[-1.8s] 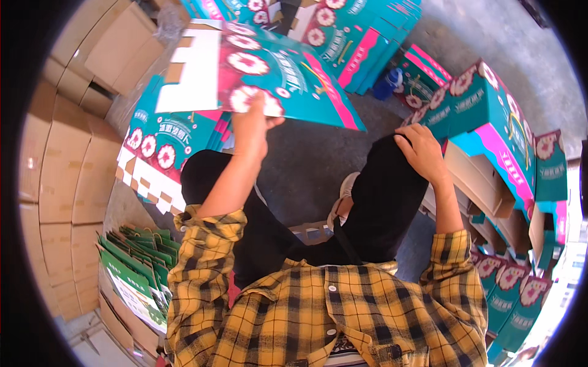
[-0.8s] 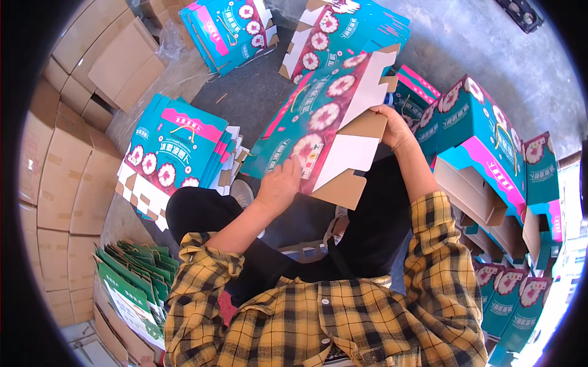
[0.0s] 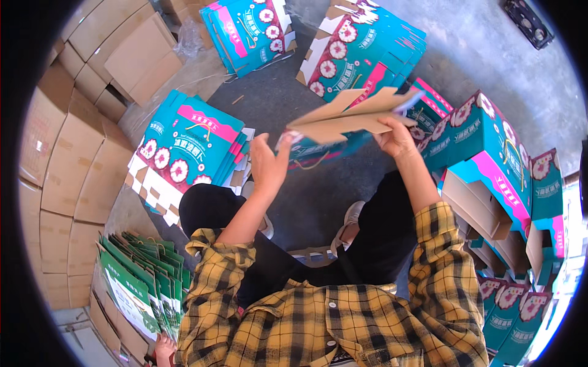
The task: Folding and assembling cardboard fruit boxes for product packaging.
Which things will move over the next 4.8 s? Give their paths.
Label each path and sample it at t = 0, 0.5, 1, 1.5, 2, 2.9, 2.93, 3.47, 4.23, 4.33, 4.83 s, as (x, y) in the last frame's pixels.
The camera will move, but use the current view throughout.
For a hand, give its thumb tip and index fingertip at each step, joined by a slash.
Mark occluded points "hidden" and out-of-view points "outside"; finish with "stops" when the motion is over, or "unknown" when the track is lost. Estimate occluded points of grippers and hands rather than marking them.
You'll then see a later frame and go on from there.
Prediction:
teal and pink cardboard fruit box: (342, 127) (313, 139) (314, 131) (304, 128) (317, 135) (340, 132) (339, 131) (337, 135) (336, 135) (340, 134) (336, 137)
left hand: (292, 141)/(273, 134) (299, 131)/(302, 133) (299, 124)/(302, 124) (280, 114)/(283, 117) (325, 148)/(297, 112) (307, 178)/(320, 143) (307, 178)/(319, 142) (313, 184)/(316, 144) (311, 179)/(314, 159) (314, 179)/(314, 162) (308, 185)/(312, 169)
right hand: (378, 114)/(374, 108) (324, 141)/(319, 139) (366, 142)/(368, 113) (351, 142)/(350, 134) (329, 133)/(325, 134) (362, 121)/(362, 123) stops

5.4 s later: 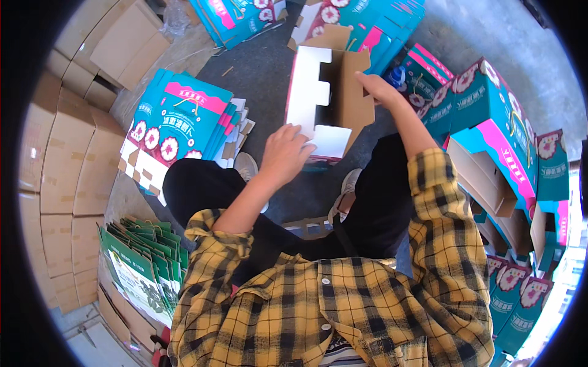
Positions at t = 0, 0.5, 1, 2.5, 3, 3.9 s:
teal and pink cardboard fruit box: (329, 97) (320, 97) (325, 102) (323, 100) (311, 103) (330, 95)
left hand: (313, 146)/(306, 136) (313, 143)/(305, 133) (310, 153)/(304, 139) (316, 151)/(317, 125) (315, 153)/(319, 129) (313, 148)/(320, 123)
right hand: (359, 71)/(360, 84) (420, 146)/(414, 137) (428, 140)/(426, 135) (296, 208)/(293, 199) (230, 184)/(229, 190) (264, 196)/(263, 188)

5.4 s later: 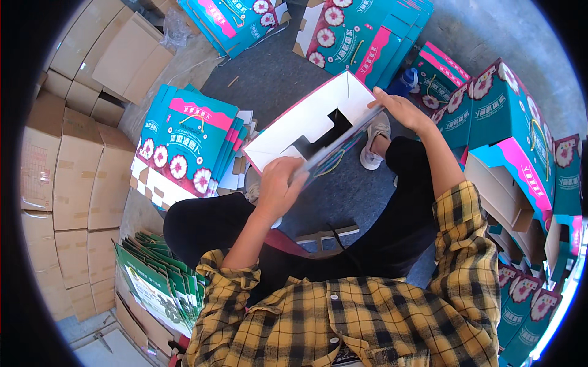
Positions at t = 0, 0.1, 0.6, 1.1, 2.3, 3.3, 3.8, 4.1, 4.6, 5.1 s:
teal and pink cardboard fruit box: (314, 130) (312, 129) (312, 131) (305, 138) (332, 95) (315, 148) (327, 153) stops
left hand: (298, 171)/(296, 156) (296, 162)/(284, 145) (314, 168)/(297, 143) (291, 159)/(273, 142) (221, 140)/(231, 122) (264, 144)/(261, 145) (289, 154)/(273, 158) (290, 153)/(274, 156) (298, 167)/(278, 161) (291, 167)/(276, 161)
right hand: (375, 86)/(376, 101) (373, 89)/(374, 99) (352, 137)/(334, 114) (351, 119)/(348, 101) (412, 74)/(399, 72) (349, 131)/(349, 124) (355, 113)/(356, 117) (353, 114)/(358, 118) (355, 105)/(368, 120) (353, 106)/(366, 118)

